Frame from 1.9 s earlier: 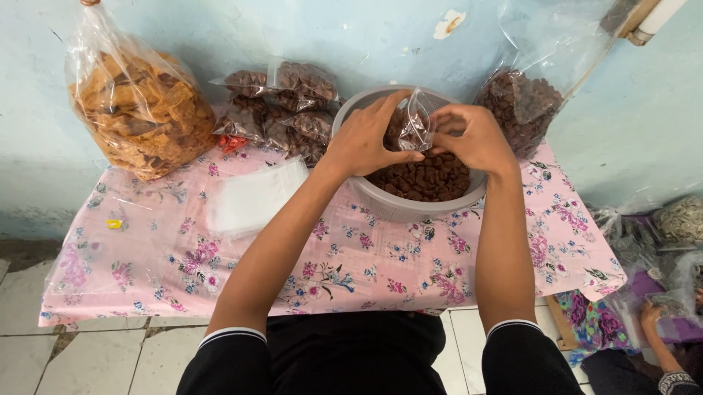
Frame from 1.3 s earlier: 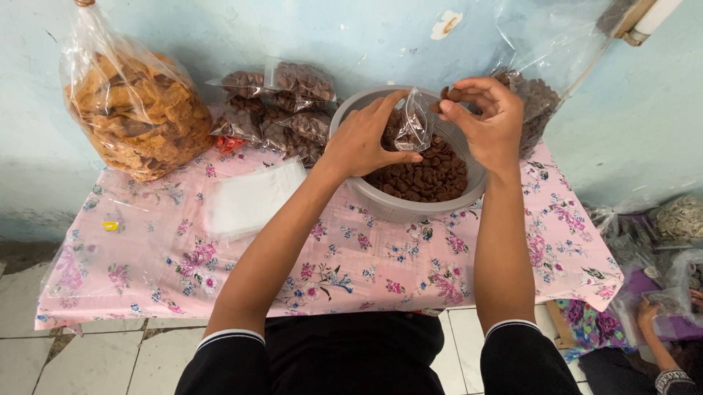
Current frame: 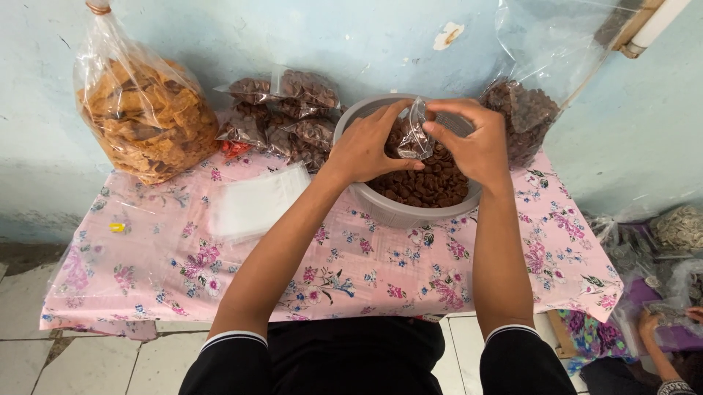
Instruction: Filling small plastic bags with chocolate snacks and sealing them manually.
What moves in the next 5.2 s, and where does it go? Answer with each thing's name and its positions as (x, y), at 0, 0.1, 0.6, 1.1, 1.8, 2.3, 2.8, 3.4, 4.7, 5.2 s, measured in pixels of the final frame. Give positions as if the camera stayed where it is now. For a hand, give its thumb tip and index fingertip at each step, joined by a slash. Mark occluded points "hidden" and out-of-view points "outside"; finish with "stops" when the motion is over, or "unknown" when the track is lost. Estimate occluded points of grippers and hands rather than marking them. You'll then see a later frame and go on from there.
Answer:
small clear zip bag of chocolate snacks: (409, 134) (409, 134) (409, 136) (407, 132) (397, 123) (387, 124) (390, 131) stops
left hand: (423, 169)/(411, 101) (422, 169)/(411, 102) (426, 175)/(413, 104) (427, 169)/(409, 97) (419, 153)/(387, 108) (401, 140)/(394, 107) (403, 146)/(410, 128) (413, 151)/(405, 121) (418, 150)/(394, 131) (416, 148)/(393, 132)
right hand: (426, 122)/(426, 106) (419, 129)/(418, 114) (422, 123)/(415, 139) (441, 110)/(422, 122) (408, 191)/(413, 181) (421, 158)/(430, 151) (400, 108)/(412, 101) (404, 120)/(409, 110) (402, 107)/(399, 117) (392, 119)/(398, 129)

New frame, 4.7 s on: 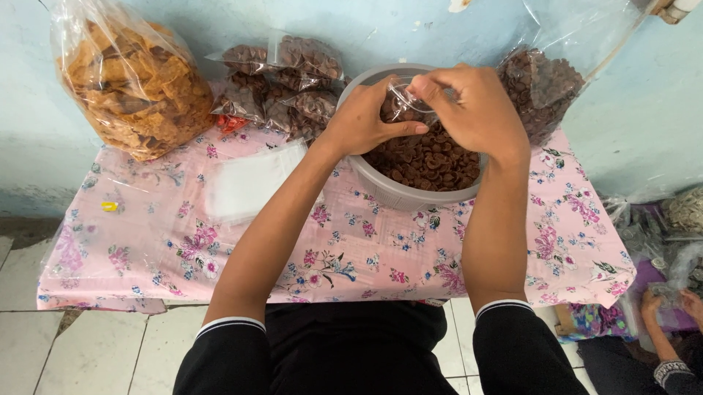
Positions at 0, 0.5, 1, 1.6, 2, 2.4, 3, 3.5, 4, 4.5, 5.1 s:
small clear zip bag of chocolate snacks: (402, 106) (399, 106) (393, 107) (391, 112) (394, 120) (392, 121) (391, 123) (393, 120) (403, 124) (398, 110) (404, 115)
left hand: (427, 129)/(402, 107) (426, 127)/(400, 108) (422, 124)/(422, 86) (415, 113)/(420, 111) (410, 108)/(416, 104) (407, 101)/(406, 95) (403, 101)/(398, 82) (404, 96)/(399, 74) (425, 87)/(413, 69) (412, 72)/(405, 72) (424, 76)/(424, 74)
right hand: (412, 80)/(408, 92) (401, 94)/(406, 106) (399, 90)/(397, 92) (400, 101)/(407, 114) (415, 110)/(418, 101) (412, 107)/(415, 102) (422, 105)/(418, 102) (415, 101)/(421, 108) (419, 103)/(428, 107) (419, 89)/(425, 85) (412, 90)/(410, 91)

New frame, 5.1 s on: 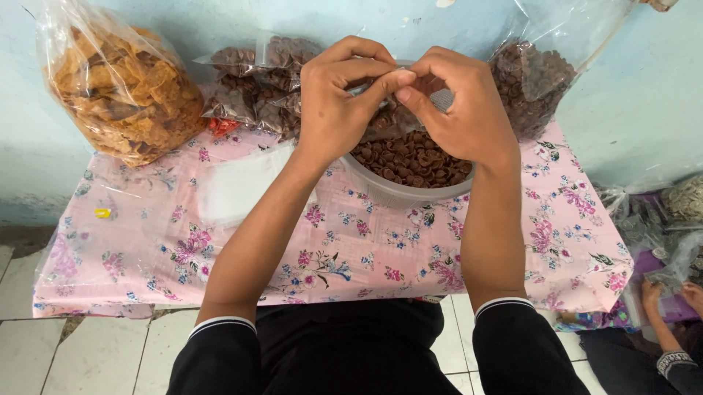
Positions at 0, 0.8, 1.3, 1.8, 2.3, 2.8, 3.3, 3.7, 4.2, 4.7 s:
small clear zip bag of chocolate snacks: (388, 112) (394, 126) (393, 130) (385, 107) (387, 103) (387, 114) (401, 113) (401, 112) (415, 110) (420, 104)
left hand: (406, 71)/(406, 69) (418, 87)/(417, 87) (426, 97)/(424, 98) (400, 65)/(398, 67) (388, 56)/(389, 61) (400, 67)/(380, 55) (409, 80)/(399, 72) (401, 97)/(403, 87) (408, 108)/(392, 82) (403, 122)/(394, 124)
right hand: (395, 86)/(395, 87) (408, 124)/(415, 124) (406, 122)/(423, 132) (400, 116)/(406, 104) (414, 103)/(420, 97) (419, 75)/(424, 77) (430, 66)/(429, 72) (402, 76)/(404, 80) (391, 141)/(428, 109) (394, 133)/(425, 103)

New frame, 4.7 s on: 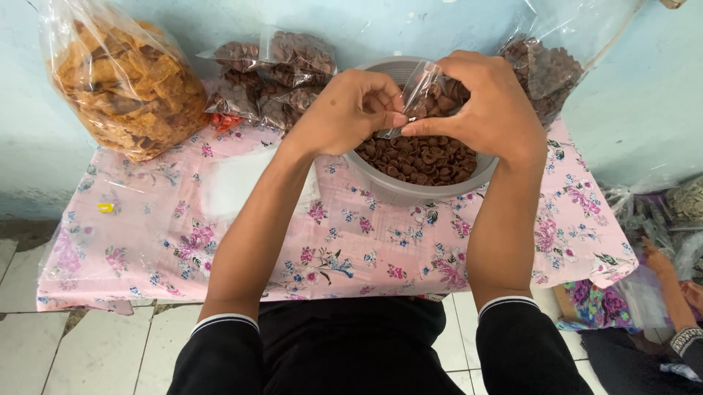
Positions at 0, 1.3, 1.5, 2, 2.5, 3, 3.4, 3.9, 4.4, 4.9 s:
small clear zip bag of chocolate snacks: (426, 101) (422, 120) (422, 121) (420, 130) (425, 128) (437, 115) (448, 108) (444, 122) (437, 126) (425, 133)
left hand: (408, 119)/(400, 120) (424, 125)/(411, 123) (431, 115)/(416, 120) (429, 115)/(422, 117) (435, 112)/(430, 117) (419, 120)/(415, 126) (425, 126)/(414, 131) (427, 136)/(418, 134) (424, 133)/(413, 136) (429, 125)/(410, 140)
right hand: (399, 130)/(431, 99) (401, 150)/(416, 120) (402, 152)/(452, 131) (401, 157)/(426, 141) (406, 157)/(441, 134) (413, 146)/(443, 130) (423, 140)/(424, 101) (414, 153)/(423, 125) (407, 155)/(441, 141) (403, 164)/(433, 147)

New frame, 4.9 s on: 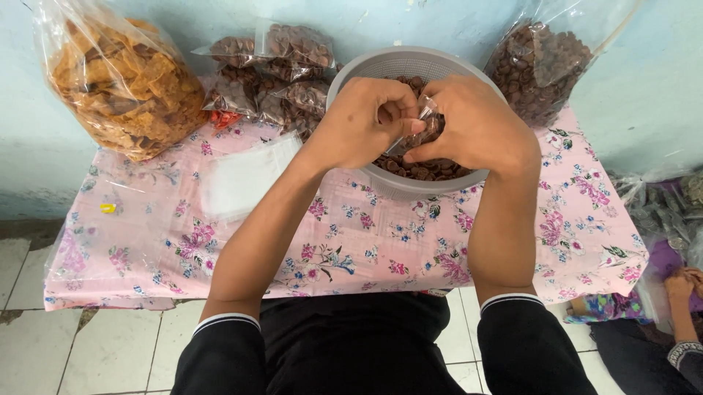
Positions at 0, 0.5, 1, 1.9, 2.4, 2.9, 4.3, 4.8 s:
small clear zip bag of chocolate snacks: (423, 127) (422, 125) (428, 91) (372, 103) (376, 99) (366, 101) (364, 108) (362, 105)
left hand: (426, 119)/(406, 135) (436, 99)/(434, 100) (397, 58)/(399, 66) (376, 56)/(368, 67) (387, 54)/(380, 60) (392, 67)/(386, 79) (379, 50)/(374, 63) (380, 47)/(378, 56)
right hand: (401, 159)/(432, 141) (400, 157)/(418, 135) (446, 63)/(437, 50) (383, 78)/(391, 76) (388, 73)/(398, 85) (382, 81)/(386, 83) (384, 111)/(387, 101) (386, 120)/(392, 118)

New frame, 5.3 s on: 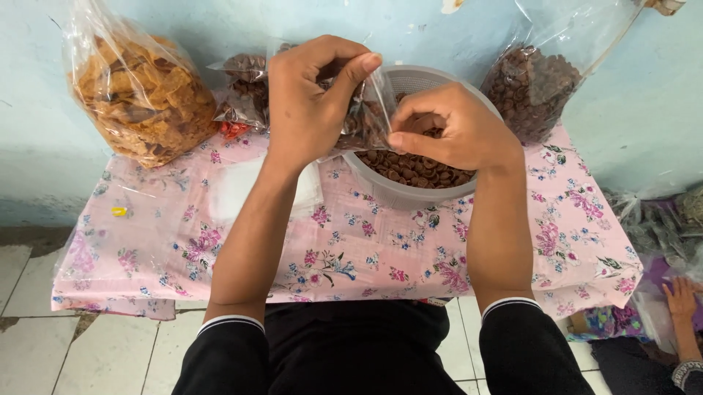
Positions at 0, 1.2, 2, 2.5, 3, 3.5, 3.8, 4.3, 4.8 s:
small clear zip bag of chocolate snacks: (360, 113) (386, 135) (382, 131) (366, 98) (358, 49) (229, 58) (235, 72) (239, 85) (235, 107)
left hand: (376, 55)/(373, 69) (407, 87)/(412, 89) (402, 80)/(407, 81) (367, 112)/outside (334, 77)/(331, 40) (233, 69)/(199, 66) (250, 98)/(213, 100) (255, 119)/(228, 114) (248, 101)/(233, 106)
right hand: (388, 140)/(392, 142) (397, 125)/(405, 126) (398, 151)/(400, 155) (406, 80)/(408, 84) (415, 64)/(410, 41) (444, 56)/(451, 4) (440, 67)/(444, 19) (295, 232)/(261, 214) (306, 203)/(292, 204)

